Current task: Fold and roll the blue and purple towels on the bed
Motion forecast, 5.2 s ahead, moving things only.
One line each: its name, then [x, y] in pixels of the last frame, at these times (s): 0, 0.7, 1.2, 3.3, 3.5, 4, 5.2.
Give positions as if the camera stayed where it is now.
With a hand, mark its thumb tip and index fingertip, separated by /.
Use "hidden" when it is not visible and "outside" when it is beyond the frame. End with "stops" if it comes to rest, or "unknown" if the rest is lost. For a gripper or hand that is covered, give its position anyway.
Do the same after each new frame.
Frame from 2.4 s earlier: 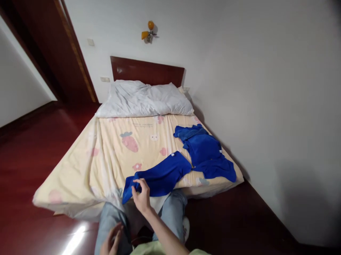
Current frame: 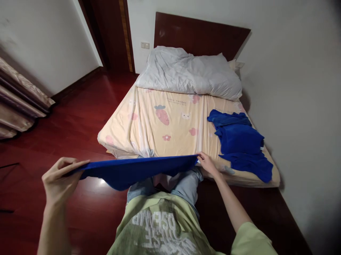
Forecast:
blue towel: [140, 170] [165, 150] [164, 151] [165, 140] [165, 140] [166, 141] [165, 136]
left hand: [86, 167]/[85, 162] [107, 125]/[104, 122] [97, 123]/[96, 120] [124, 130]/[125, 132] [130, 123]/[130, 123] [136, 119]/[135, 119] [137, 136]/[136, 131]
right hand: [195, 158]/[191, 158] [229, 157]/[227, 156] [247, 157]/[243, 154] unknown

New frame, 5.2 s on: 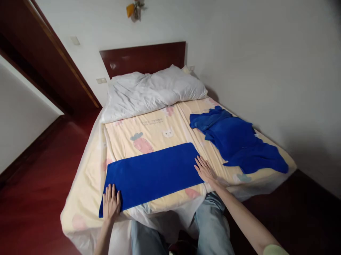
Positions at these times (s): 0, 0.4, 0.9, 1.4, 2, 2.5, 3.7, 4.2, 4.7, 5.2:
blue towel: [153, 174] [153, 174] [153, 174] [153, 174] [153, 174] [158, 174] [155, 174] [156, 172] [161, 166] [166, 167]
left hand: [120, 194]/[117, 185] [136, 237]/[131, 223] outside/[154, 245] outside/[154, 246] outside/[154, 246] [154, 251]/[155, 243] [156, 154]/[156, 156] [155, 149]/[155, 152] [151, 139]/[151, 144] [129, 139]/[128, 146]
right hand: [195, 166]/[193, 158] [209, 179]/[208, 169] [174, 212]/[173, 205] [165, 199]/[165, 199] [165, 192]/[162, 188] [165, 192]/[163, 189] [164, 193]/[163, 192] [164, 193]/[163, 192] [176, 189]/[174, 190] [211, 168]/[209, 170]

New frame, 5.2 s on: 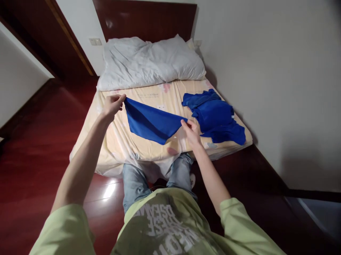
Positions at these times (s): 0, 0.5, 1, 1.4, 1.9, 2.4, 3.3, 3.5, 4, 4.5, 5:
blue towel: [152, 123] [144, 126] [142, 132] [144, 136] [149, 140] [142, 98] [151, 137] [151, 137] [151, 140] [152, 142] [152, 142]
left hand: [126, 95]/[125, 102] [106, 100]/[105, 108] [102, 116]/[100, 120] [104, 120]/[101, 120] [110, 125]/[108, 125] [101, 85]/[101, 85] [135, 154]/[134, 156] [135, 156]/[133, 158] [132, 154]/[132, 155] [135, 125]/[137, 124] [135, 125]/[136, 125]
right hand: [181, 121]/[182, 125] [175, 109]/[178, 111] [173, 111]/[178, 111] [177, 114]/[183, 113] [181, 117]/[186, 115] [176, 81]/[181, 81] [169, 149]/[171, 149] [171, 150]/[172, 150] [172, 145]/[172, 144] [162, 122]/[157, 120] [162, 121]/[160, 122]

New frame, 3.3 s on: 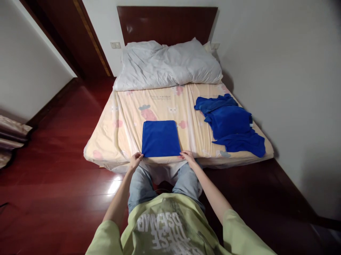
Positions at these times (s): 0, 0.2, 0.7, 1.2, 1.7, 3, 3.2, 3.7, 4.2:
left hand: [144, 154]/[142, 156] [144, 156]/[142, 158] [141, 153]/[141, 155] [146, 125]/[148, 124] [146, 125]/[146, 125] [146, 123]/[146, 123] [146, 123]/[145, 123] [145, 118]/[145, 117] [151, 123]/[149, 118]
right hand: [179, 152]/[181, 153] [181, 154]/[182, 154] [181, 148]/[182, 148] [172, 124]/[168, 122] [172, 123]/[170, 124] [170, 123]/[172, 121] [170, 122]/[171, 120] [171, 116]/[171, 114] [166, 123]/[167, 118]

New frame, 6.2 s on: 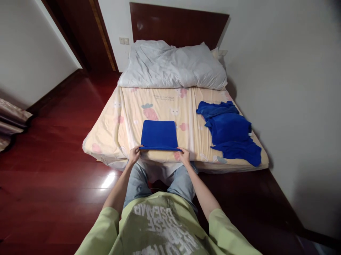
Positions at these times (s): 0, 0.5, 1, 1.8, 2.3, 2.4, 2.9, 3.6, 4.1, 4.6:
right hand: [179, 151]/[176, 148] [177, 148]/[178, 151] [177, 147]/[177, 149] [176, 146]/[177, 148] [176, 145]/[177, 147] [176, 145]/[177, 148] [176, 146]/[177, 148] [177, 152]/[174, 146] [179, 152]/[175, 146] [179, 149]/[177, 148]

